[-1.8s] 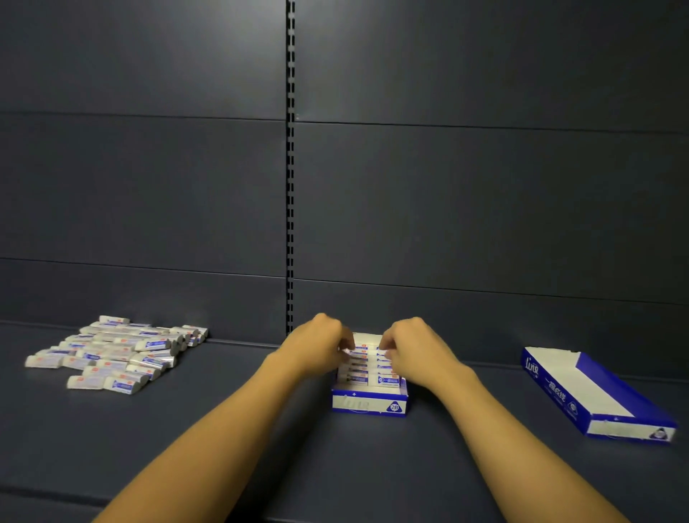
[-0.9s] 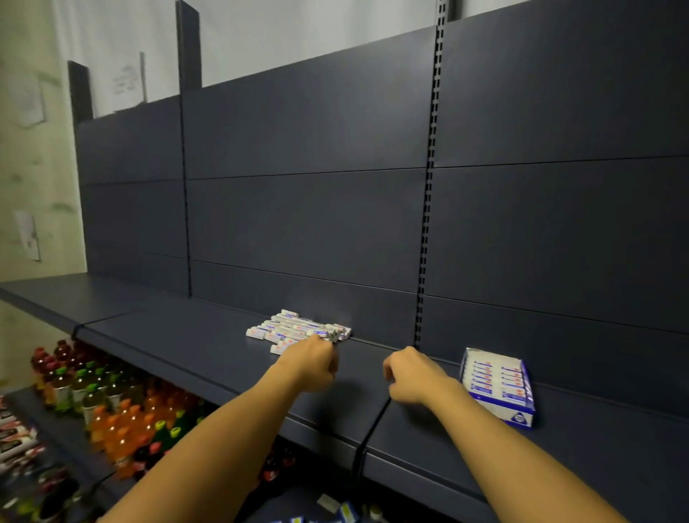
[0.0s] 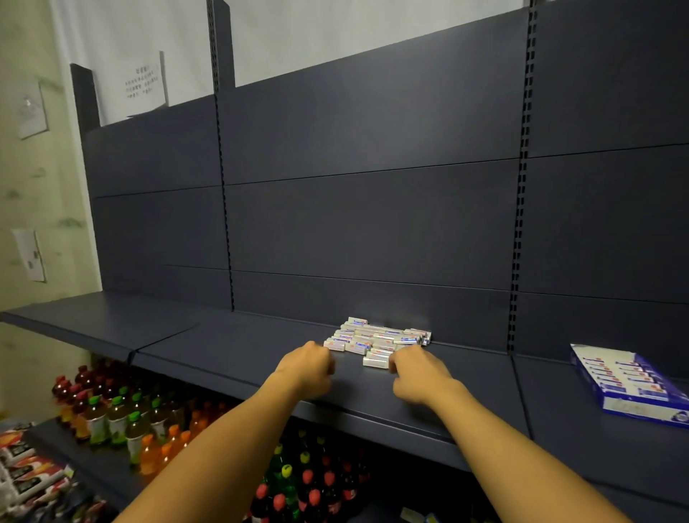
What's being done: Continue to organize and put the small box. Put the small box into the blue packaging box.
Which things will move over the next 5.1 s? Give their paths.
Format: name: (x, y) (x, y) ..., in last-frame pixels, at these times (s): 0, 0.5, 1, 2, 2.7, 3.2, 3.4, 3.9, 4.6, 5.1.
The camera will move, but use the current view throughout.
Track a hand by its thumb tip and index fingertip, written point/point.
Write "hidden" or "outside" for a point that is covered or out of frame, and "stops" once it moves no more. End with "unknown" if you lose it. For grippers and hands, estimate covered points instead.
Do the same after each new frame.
small white box with blue label: (334, 345) (334, 345) (334, 345) (334, 345) (331, 349) (330, 349) (333, 346) (330, 351) (340, 327) (376, 341)
small white box with blue label: (356, 348) (356, 348) (356, 348) (356, 348) (352, 350) (353, 352) (356, 353) (354, 353) (376, 335) (419, 361)
left hand: (320, 373)/(327, 372) (318, 348)/(326, 349) (327, 331)/(337, 323) (325, 346)/(323, 345) (330, 347)/(332, 344) (329, 348)/(331, 344) (328, 344)/(329, 341) (327, 350)/(330, 346) (331, 324)/(337, 323) (367, 339)/(372, 337)
right hand: (406, 380)/(396, 375) (380, 350)/(371, 345) (362, 343)/(355, 337) (359, 347)/(357, 345) (359, 352)/(354, 351) (352, 352)/(350, 347) (349, 350)/(351, 342) (352, 349)/(348, 346) (371, 335)/(368, 329) (416, 361)/(414, 356)

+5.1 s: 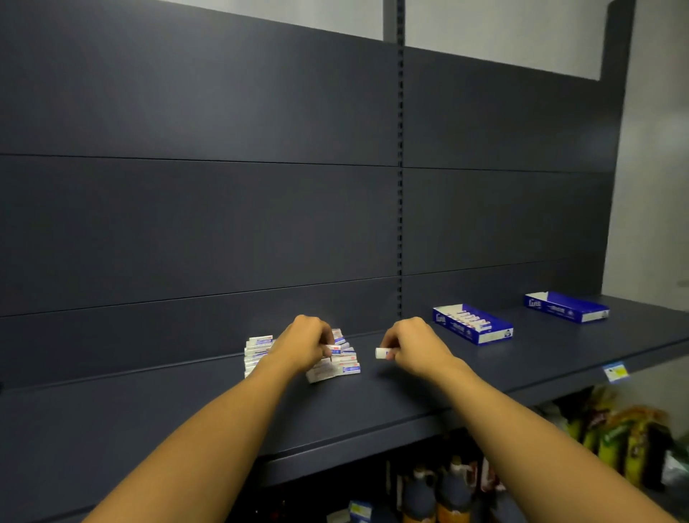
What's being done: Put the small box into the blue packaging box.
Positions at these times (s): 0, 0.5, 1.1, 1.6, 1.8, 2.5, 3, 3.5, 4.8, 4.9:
small white box with blue label: (332, 350) (390, 356) (470, 357) (487, 342) (483, 331) (474, 314) (468, 313) (473, 322) (472, 329) (472, 331)
small white box with blue label: (384, 354) (463, 362) (542, 375) (553, 350) (539, 333) (499, 313) (482, 309) (478, 315) (483, 326) (482, 327)
left hand: (322, 351)/(328, 347) (383, 356)/(384, 352) (460, 357)/(461, 355) (481, 343)/(480, 340) (481, 331)/(476, 327) (471, 313)/(471, 310) (464, 314)/(465, 311) (473, 322)/(470, 318) (473, 328)/(466, 322) (472, 329)/(466, 323)
right hand: (392, 353)/(384, 350) (470, 359)/(461, 359) (551, 372)/(542, 373) (558, 349)/(549, 346) (545, 333)/(536, 329) (502, 313)/(494, 308) (487, 307)/(480, 304) (480, 313)/(474, 308) (483, 325)/(480, 322) (483, 325)/(478, 323)

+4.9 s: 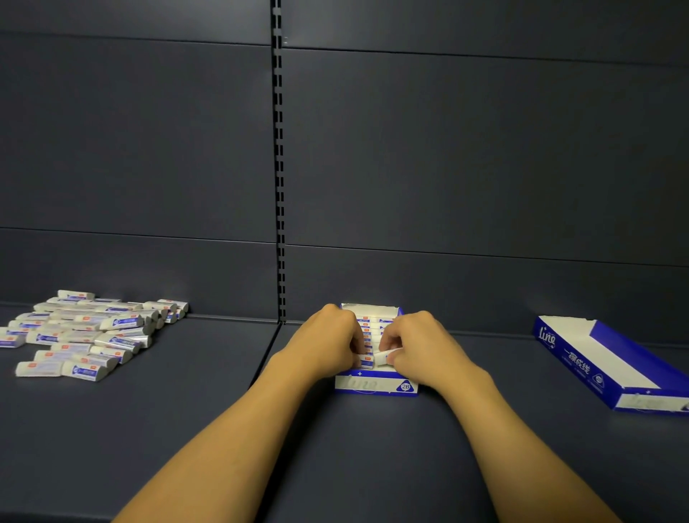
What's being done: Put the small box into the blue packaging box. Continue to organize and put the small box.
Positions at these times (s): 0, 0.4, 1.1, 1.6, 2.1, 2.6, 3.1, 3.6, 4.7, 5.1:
small white box with blue label: (11, 340) (11, 340) (11, 340) (11, 340) (11, 340) (11, 340) (11, 340) (16, 341) outside outside
left hand: (361, 357)/(362, 343) (360, 358)/(363, 345) (353, 347)/(357, 338) (265, 327)/(272, 327) (159, 384)/(157, 384) outside outside outside outside outside
right hand: (388, 355)/(382, 348) (389, 358)/(385, 353) (390, 359)/(384, 344) (355, 330)/(346, 323) (284, 374)/(274, 367) (133, 401)/(134, 389) (31, 398)/(40, 388) (46, 327)/(43, 322) (29, 332)/(26, 327) (25, 336)/(28, 338)

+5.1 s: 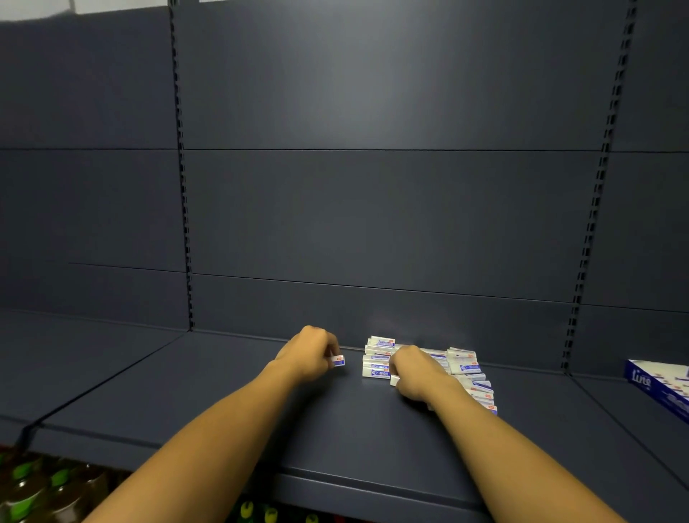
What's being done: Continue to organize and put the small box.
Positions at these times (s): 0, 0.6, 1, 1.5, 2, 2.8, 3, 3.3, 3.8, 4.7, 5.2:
small white box with blue label: (337, 361) (338, 366) (339, 370) (354, 368) (438, 391) (668, 491) outside outside outside outside outside
small white box with blue label: (396, 381) (395, 382) (394, 384) (417, 377) (525, 410) outside outside outside outside outside outside
left hand: (325, 361)/(334, 359) (327, 366)/(335, 363) (330, 370)/(335, 367) (344, 367)/(348, 364) (425, 390)/(430, 385) (669, 492)/(672, 486) outside outside outside outside outside
right hand: (410, 376)/(401, 378) (411, 378)/(398, 378) (410, 382)/(397, 381) (429, 381)/(418, 371) (542, 417)/(526, 407) outside outside outside outside outside outside

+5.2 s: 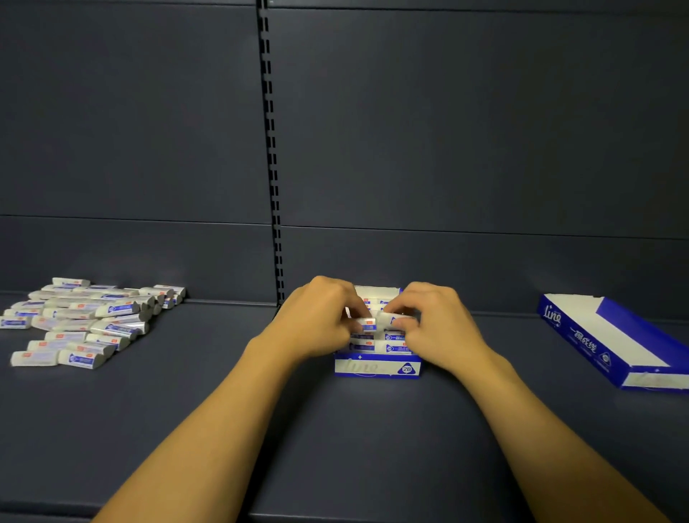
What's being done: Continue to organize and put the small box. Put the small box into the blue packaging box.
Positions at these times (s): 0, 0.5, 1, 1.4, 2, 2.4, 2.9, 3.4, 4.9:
small white box with blue label: (364, 325) (364, 346) (362, 350) (365, 350) (364, 351) (366, 350) hidden hidden hidden
small white box with blue label: (391, 321) (392, 326) (382, 344) (384, 349) (385, 351) (386, 351) hidden hidden hidden
left hand: (358, 323)/(369, 314) (356, 339)/(370, 331) (358, 345)/(366, 340) (358, 344)/(365, 337) (355, 339)/(363, 336) (352, 337)/(364, 333) (285, 317)/(295, 315) outside/(12, 390) outside
right hand: (396, 319)/(388, 310) (391, 328)/(387, 313) (391, 347)/(385, 341) (398, 345)/(387, 344) (391, 344)/(387, 343) (396, 344)/(388, 347) (338, 317)/(342, 315) (192, 391)/(191, 385) (26, 322)/(27, 317)

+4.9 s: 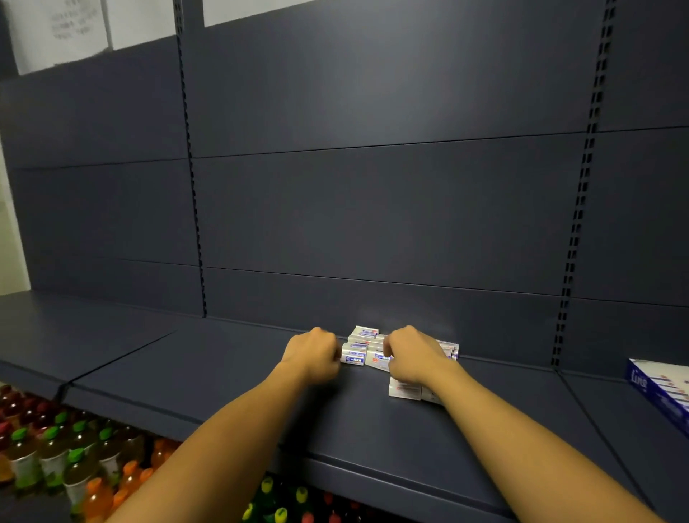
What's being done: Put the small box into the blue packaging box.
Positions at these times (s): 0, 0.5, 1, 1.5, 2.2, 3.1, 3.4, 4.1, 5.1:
small white box with blue label: (352, 359) (352, 359) (352, 359) (352, 363) (352, 362) (354, 353) (341, 361) (365, 352) (574, 464)
small white box with blue label: (378, 361) (378, 361) (378, 361) (368, 361) (373, 366) (375, 363) (370, 364) (398, 353) (673, 512)
left hand: (328, 357)/(325, 364) (342, 346)/(349, 348) (346, 354)/(354, 352) (344, 356)/(351, 356) (344, 358)/(351, 356) (341, 351)/(350, 349) (336, 356)/(345, 355) (352, 344)/(366, 344) (554, 455)/(575, 464)
right hand: (402, 362)/(391, 358) (383, 363)/(372, 352) (381, 364)/(375, 357) (374, 364)/(368, 365) (381, 361)/(369, 354) (384, 364)/(376, 360) (383, 365)/(374, 363) (396, 354)/(392, 347) outside/(681, 518)

